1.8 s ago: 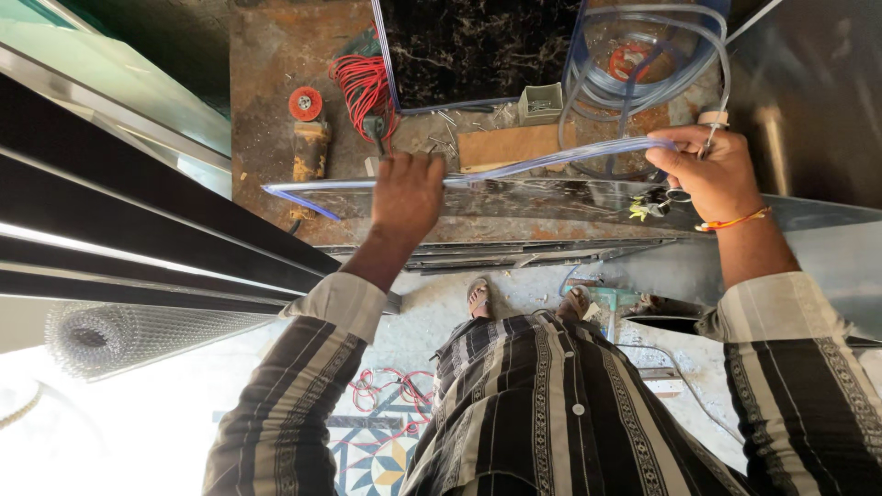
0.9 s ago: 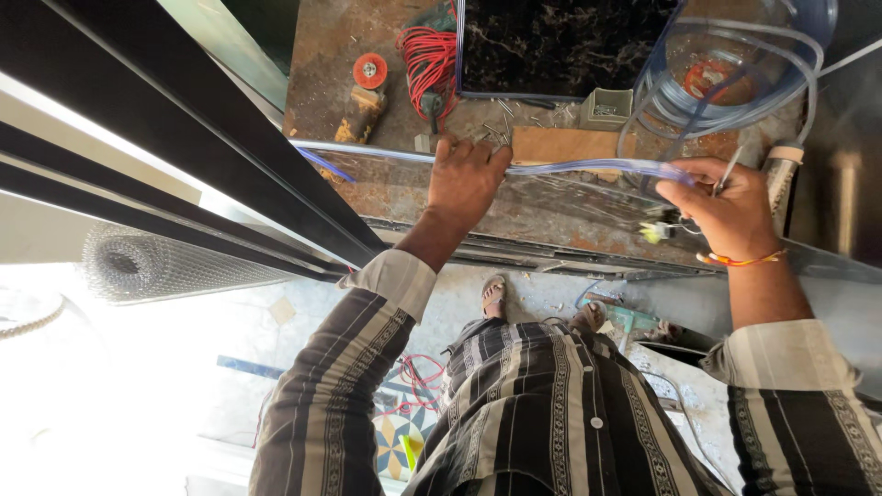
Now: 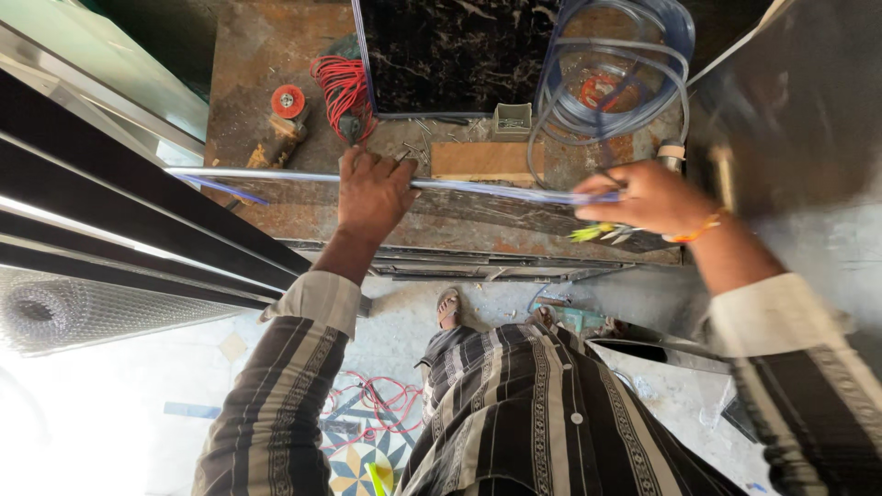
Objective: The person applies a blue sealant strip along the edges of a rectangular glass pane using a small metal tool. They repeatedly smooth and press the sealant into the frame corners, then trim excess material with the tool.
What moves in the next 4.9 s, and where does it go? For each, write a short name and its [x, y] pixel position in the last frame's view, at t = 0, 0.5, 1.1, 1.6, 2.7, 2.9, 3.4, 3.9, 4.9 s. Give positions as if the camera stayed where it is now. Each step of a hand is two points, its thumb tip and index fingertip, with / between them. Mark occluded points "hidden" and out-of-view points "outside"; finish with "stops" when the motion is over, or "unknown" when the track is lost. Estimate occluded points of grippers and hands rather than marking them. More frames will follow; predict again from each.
glossy dark marble-patterned pane: [448, 211] [481, 222] [453, 222] [474, 225] [517, 227] [528, 227] [534, 214] [547, 220] [553, 227]
blue sealant strip: [441, 186] [485, 196] [476, 194] [486, 199] [539, 193] [552, 193] [555, 186] [564, 194] [568, 201]
small metal knife with keychain: [617, 200] [755, 229] [764, 225] [766, 242] [845, 236] outside [873, 257] [880, 254] [858, 269]
left hand: [415, 194]/[411, 168] [463, 210]/[459, 169] [506, 216]/[492, 185] [561, 220]/[557, 189] [663, 216]/[681, 192] [666, 218]/[668, 200] [704, 216]/[737, 184] [731, 216]/[746, 200] [776, 245]/[830, 217]
right hand: [588, 218]/[583, 199] [711, 232]/[705, 208] [717, 229]/[711, 212] [720, 238]/[713, 220] [818, 261]/[818, 215] [860, 264]/[869, 227] [848, 245]/[849, 238] [848, 239]/[840, 227] [840, 255]/[835, 244]

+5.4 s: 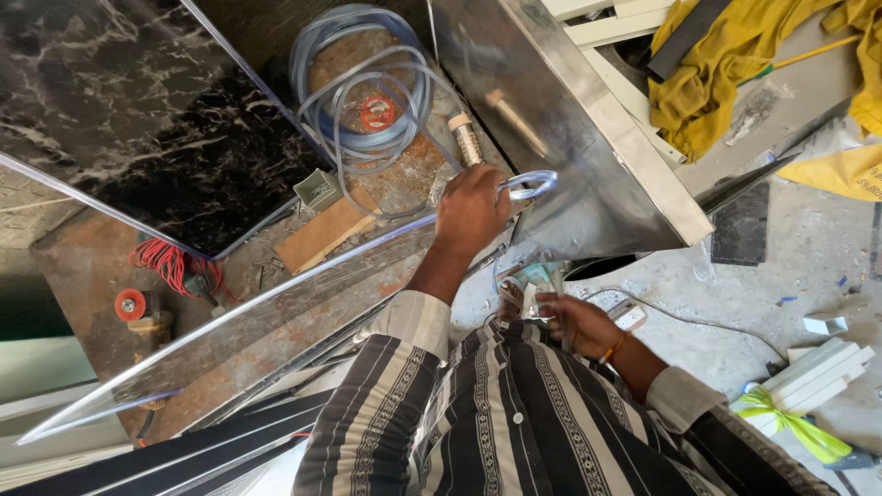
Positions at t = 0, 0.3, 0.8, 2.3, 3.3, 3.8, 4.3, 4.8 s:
glossy dark marble-patterned pane: [303, 311] [301, 311] [300, 318] [291, 325] [277, 332] [274, 326] stops
blue sealant strip: [303, 276] [302, 275] [301, 285] [292, 294] [277, 301] [275, 292] stops
small metal knife with keychain: [540, 303] [537, 318] [555, 230] [527, 231] [532, 188] [528, 221] [518, 226] [514, 224]
left hand: [507, 190]/[501, 178] [505, 189]/[497, 179] [507, 194]/[500, 188] [503, 202]/[497, 197] [504, 206]/[496, 198] [501, 195]/[493, 184] stops
right hand: [546, 299]/[533, 296] [554, 317]/[540, 316] [551, 241]/[554, 227] [520, 237]/[527, 213] [529, 196]/[529, 177] [527, 231]/[531, 225] [513, 236]/[520, 221] [510, 231]/[515, 217]

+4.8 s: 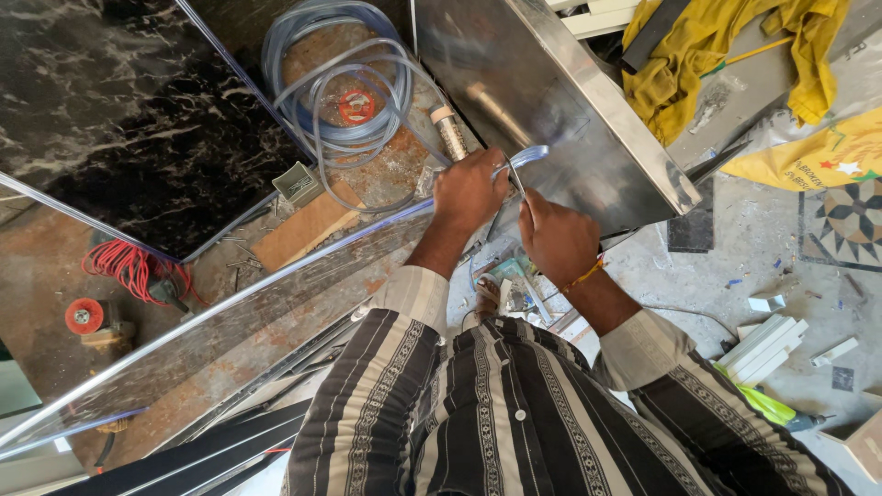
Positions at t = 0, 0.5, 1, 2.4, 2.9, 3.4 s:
glossy dark marble-patterned pane: [273, 314] [274, 313] [268, 306] [284, 278] [295, 276] [299, 278]
blue sealant strip: [273, 278] [274, 273] [265, 266] [278, 242] [283, 244] [287, 247]
small metal knife with keychain: [525, 198] [511, 170] [521, 188] [531, 127] [533, 145] [520, 176]
left hand: [505, 171]/[496, 162] [501, 167]/[494, 158] [500, 160]/[492, 155] [500, 155]/[491, 140] [493, 156]/[493, 129] [481, 170]/[470, 140]
right hand: [522, 206]/[525, 193] [516, 191]/[522, 183] [516, 194]/[522, 184] [520, 141]/[526, 122] [523, 147]/[529, 139] [506, 173]/[505, 165]

